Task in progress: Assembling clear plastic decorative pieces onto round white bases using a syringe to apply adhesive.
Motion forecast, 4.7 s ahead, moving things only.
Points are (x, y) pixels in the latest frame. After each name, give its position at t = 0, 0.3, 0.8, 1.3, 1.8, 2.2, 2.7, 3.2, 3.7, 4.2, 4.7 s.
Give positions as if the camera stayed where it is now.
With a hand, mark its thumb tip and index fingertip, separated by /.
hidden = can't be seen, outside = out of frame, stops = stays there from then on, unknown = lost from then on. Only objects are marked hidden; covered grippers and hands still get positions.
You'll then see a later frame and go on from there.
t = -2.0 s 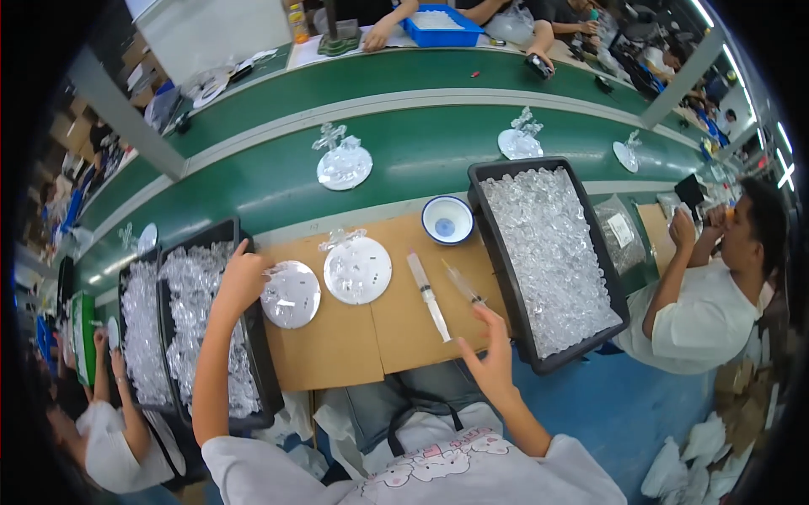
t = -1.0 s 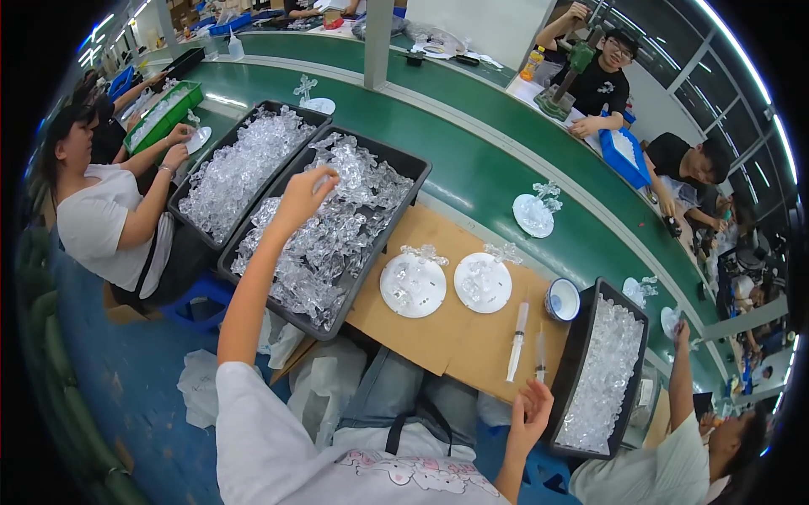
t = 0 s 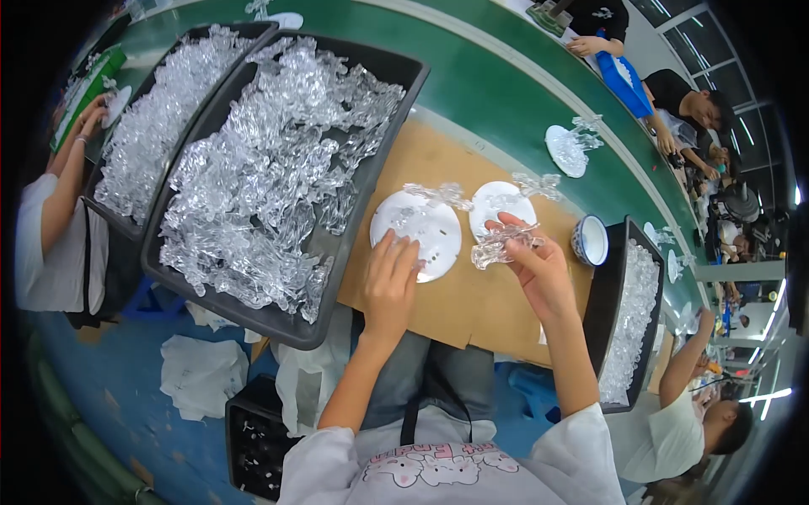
clear plastic figurine: (503, 245) (493, 245) (484, 236) (478, 241) (489, 237) (487, 235) (472, 249) (486, 236) (479, 237) stops
left hand: (418, 270)/(415, 242) (422, 287)/(420, 269) (418, 287)/(422, 268) (420, 286)/(424, 268) (421, 285)/(424, 268) stops
right hand: (514, 239)/(503, 215) (488, 246)/(489, 222) (475, 234)/(480, 224) (466, 245)/(471, 229) (482, 237)/(482, 228) (481, 234)/(480, 228) (468, 249)/(470, 233) (484, 232)/(481, 223) (464, 245)/(468, 231) (471, 239)/(473, 227) (466, 244)/(469, 229)

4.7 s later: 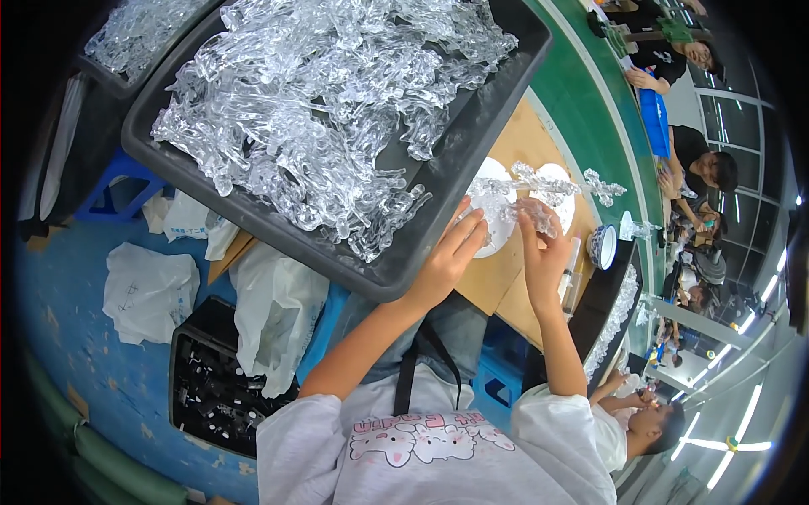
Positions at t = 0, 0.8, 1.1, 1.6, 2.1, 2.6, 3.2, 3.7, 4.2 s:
white round base with clear cross: hidden hidden hidden (543, 50) (543, 50) (531, 52) (528, 115) (518, 120) (517, 121)
clear plastic figurine: (533, 215) (539, 217) (537, 213) (523, 222) (636, 374) (619, 360) (588, 127) (562, 120) (560, 119)
left hand: (473, 238)/(483, 225) (472, 239)/(481, 228) (474, 238)/(482, 227) (465, 238)/(480, 225) (462, 270)/(490, 239) (548, 29)/(541, 14) (555, 93)/(551, 79) (562, 93)/(557, 81) (562, 93)/(561, 81)
right hand: (525, 217)/(528, 202) (539, 211)/(531, 207) (527, 215)/(529, 205) (517, 219)/(520, 207) (600, 342)/(593, 332) (621, 358)/(622, 346) (584, 132)/(574, 118) (563, 118)/(552, 121) (558, 118)/(548, 119)

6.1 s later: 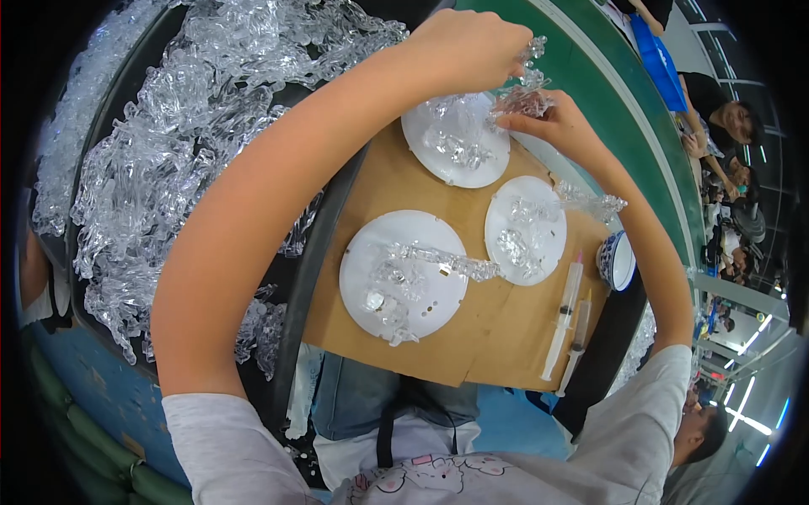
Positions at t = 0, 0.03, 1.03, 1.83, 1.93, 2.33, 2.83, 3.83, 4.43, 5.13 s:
white round base with clear cross: (458, 134) (457, 133) (452, 119) (516, 78) (568, 60) (721, 140) (600, 349) (486, 342) (497, 341) (502, 342)
clear plastic figurine: (521, 102) (520, 100) (521, 99) (606, 67) (669, 58) hidden (705, 360) (532, 359) (544, 359) (544, 362)
left hand: (513, 62)/(502, 51) (511, 60)/(500, 52) (519, 64)/(508, 51) (608, 18)/(584, 12) (656, 0)/outside unknown
right hand: (504, 124)/(501, 112) (503, 122)/(500, 112) (496, 121)/(496, 115) (569, 87)/(556, 80) (631, 70)/(602, 57) (771, 207)/(715, 170) (643, 345)/(616, 286) (508, 348)/(530, 325) (537, 350)/(547, 337) (546, 349)/(547, 338)

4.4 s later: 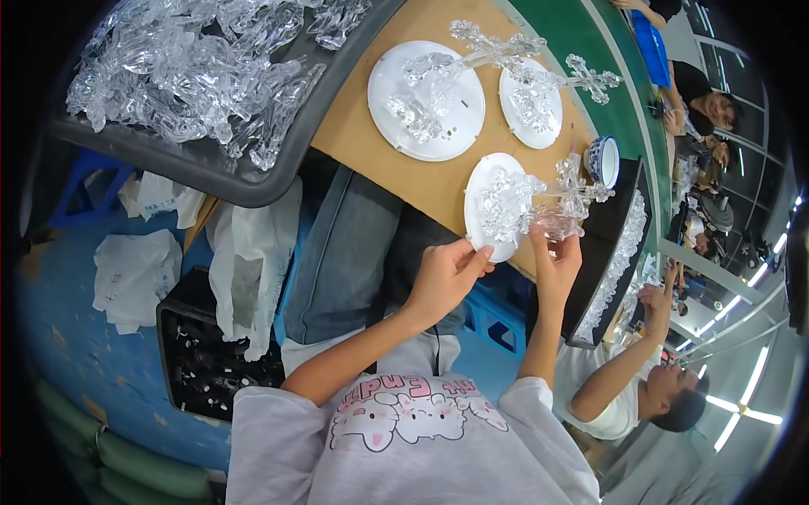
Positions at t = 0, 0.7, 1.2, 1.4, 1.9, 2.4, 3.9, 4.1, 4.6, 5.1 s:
white round base with clear cross: (501, 206) (511, 198) (505, 203) (502, 203) (518, 209) (495, 204) (507, 193) stops
white round base with clear cross: hidden hidden hidden hidden hidden hidden outside outside (466, 6) (469, 13)
left hand: (490, 251)/(488, 256) (519, 254)/(517, 213) (510, 256)/(511, 220) (508, 256)/(509, 219) (510, 264)/(517, 226) (486, 269)/(478, 236) unknown
right hand: (536, 227)/(543, 219) (548, 221)/(546, 217) (548, 226)/(541, 230) (546, 227)/(539, 232) (545, 238)/(543, 231) (526, 232)/(532, 224) (599, 290)/(604, 281) (597, 291)/(600, 284) (589, 330)/(591, 322) (590, 311)/(594, 299)

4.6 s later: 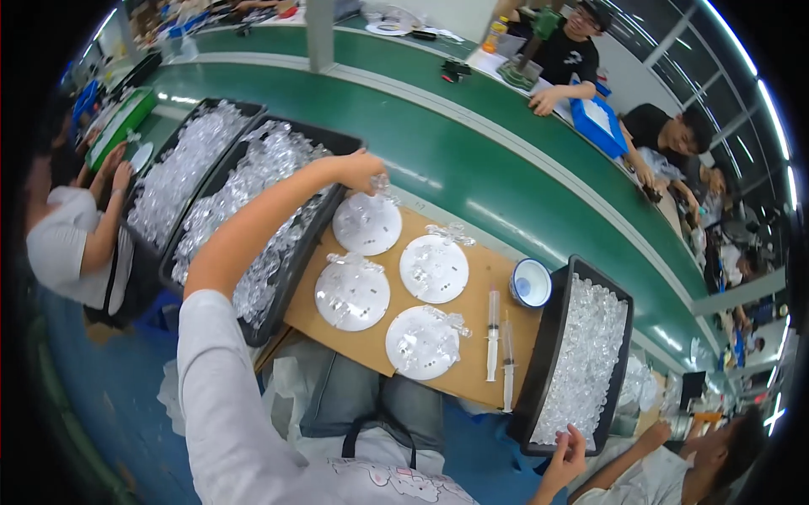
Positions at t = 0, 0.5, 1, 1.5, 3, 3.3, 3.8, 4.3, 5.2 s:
white round base with clear cross: (351, 293) (351, 293) (351, 293) (351, 293) (351, 293) (351, 293) (372, 325) (365, 323) (361, 324)
clear plastic figurine: hidden (282, 173) (299, 281) (354, 339) (333, 360) (330, 364) (366, 316) (366, 305) (360, 306)
left hand: (364, 194)/(379, 179) (268, 201)/(272, 190) (283, 315)/(280, 284) (346, 359)/(332, 329) (336, 385)/(336, 363) (354, 372)/(357, 351) (347, 374)/(343, 362) (337, 349)/(337, 343) (338, 355)/(336, 345)
right hand: (565, 436)/(569, 427) (546, 417)/(550, 406) (410, 373)/(407, 347) (370, 350)/(367, 323) (350, 384)/(383, 352) (352, 390)/(374, 352) (394, 324)/(406, 309) (392, 309)/(405, 295) (385, 314)/(398, 307)

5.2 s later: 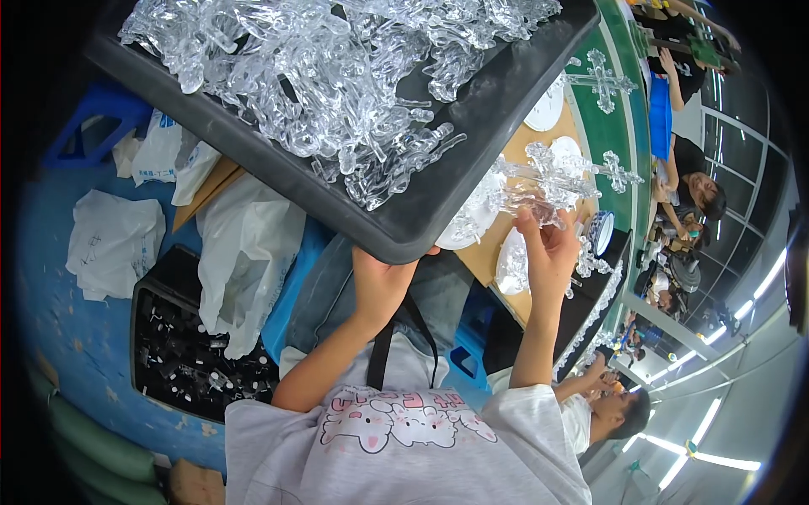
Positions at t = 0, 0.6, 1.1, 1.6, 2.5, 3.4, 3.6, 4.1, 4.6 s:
white round base with clear cross: (474, 206) (471, 205) (471, 204) (461, 181) stops
clear plastic figurine: (533, 206) (527, 208) (523, 211) (509, 202) (503, 207) stops
clear plastic figurine: hidden hidden hidden hidden (443, 29) (594, 201) (585, 189) stops
left hand: (423, 240)/(425, 224) (424, 237)/(419, 210) (443, 244)/(426, 206) (410, 236)/(392, 218) (417, 52)/(427, 8) (604, 168)/(616, 155) (606, 167)/(601, 156) stops
right hand: (523, 213)/(530, 207) (515, 216)/(528, 201) (511, 216)/(523, 198) (493, 219)/(516, 198) (601, 327)/(615, 312) (597, 205)/(590, 196) (591, 192)/(580, 188) (586, 192)/(579, 188) (579, 197)/(586, 193)

